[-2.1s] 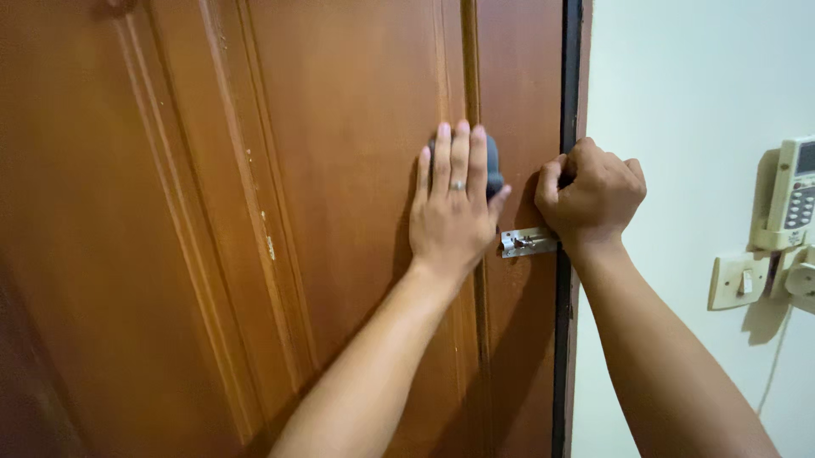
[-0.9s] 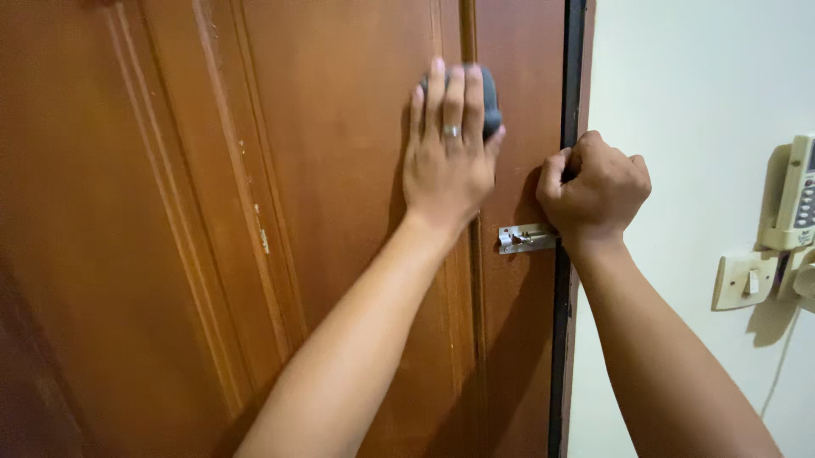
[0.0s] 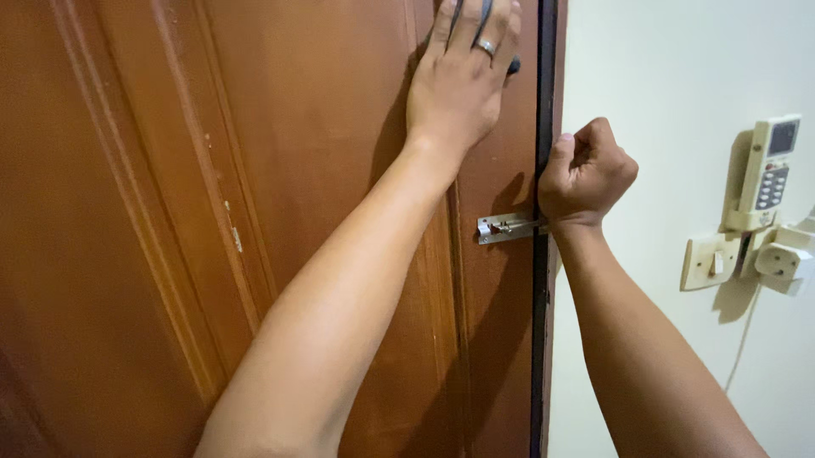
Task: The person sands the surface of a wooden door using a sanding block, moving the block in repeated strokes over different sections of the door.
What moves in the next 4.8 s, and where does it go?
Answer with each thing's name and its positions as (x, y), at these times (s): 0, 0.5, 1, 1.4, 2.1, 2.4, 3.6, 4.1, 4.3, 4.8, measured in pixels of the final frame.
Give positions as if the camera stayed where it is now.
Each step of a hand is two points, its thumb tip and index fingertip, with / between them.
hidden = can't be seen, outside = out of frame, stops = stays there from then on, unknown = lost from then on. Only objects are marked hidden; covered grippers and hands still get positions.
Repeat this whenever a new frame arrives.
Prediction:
blue-gray sanding block: (481, 28) (512, 190) (530, 35) (458, 170) (397, 131) (408, 236) (331, 182) (307, 203) (301, 206) (320, 211)
left hand: (506, 67)/(512, 6) (520, 228)/(532, 181) (549, 66)/outside (456, 199)/(486, 153) (418, 158)/(420, 106) (405, 252)/(427, 214) (338, 220)/(339, 181) (309, 216)/(296, 195) (280, 227)/(275, 206) (165, 220)/(116, 170)
right hand: (572, 138)/(573, 153) (575, 142)/(575, 159) (572, 147)/(572, 161) (578, 146)/(577, 159) (576, 149)/(572, 162) (575, 149)/(573, 165) (555, 152)/(560, 167) (292, 224)/(287, 165) (283, 236)/(270, 189) (298, 232)/(289, 187)

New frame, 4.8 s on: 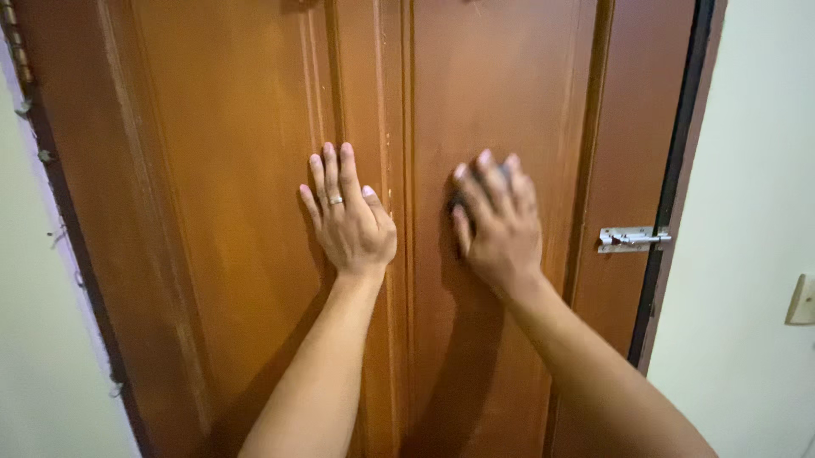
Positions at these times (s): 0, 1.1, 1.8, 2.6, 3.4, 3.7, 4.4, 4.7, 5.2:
blue-gray sanding block: (486, 193) (446, 153) (454, 140) (436, 140) (438, 148) (512, 35) (508, 9) (359, 28) (372, 216)
left hand: (365, 189)/(339, 146) (349, 229)/(321, 184) (353, 232)/(324, 184) (350, 231)/(321, 184) stops
right hand: (461, 210)/(466, 171) (417, 172)/(423, 128) (422, 164)/(430, 119) (417, 175)/(411, 128) (424, 179)/(412, 129) (480, 65)/(506, 14) (480, 40)/outside (349, 66)/(347, 5) (365, 248)/(352, 209)

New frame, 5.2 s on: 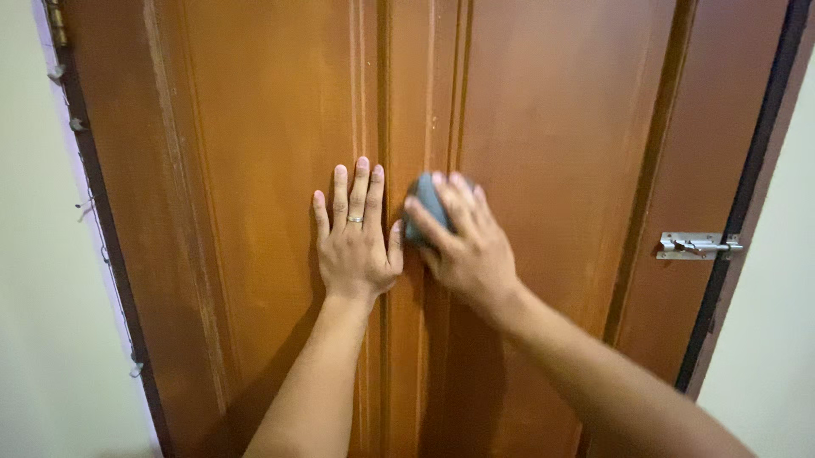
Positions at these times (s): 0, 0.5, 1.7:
blue-gray sanding block: (430, 207) (427, 160) (395, 3)
left hand: (399, 222)/(375, 168) (378, 217)/(375, 173) (367, 219)/(364, 179)
right hand: (419, 241)/(412, 199) (415, 198)/(404, 151) (387, 29)/outside

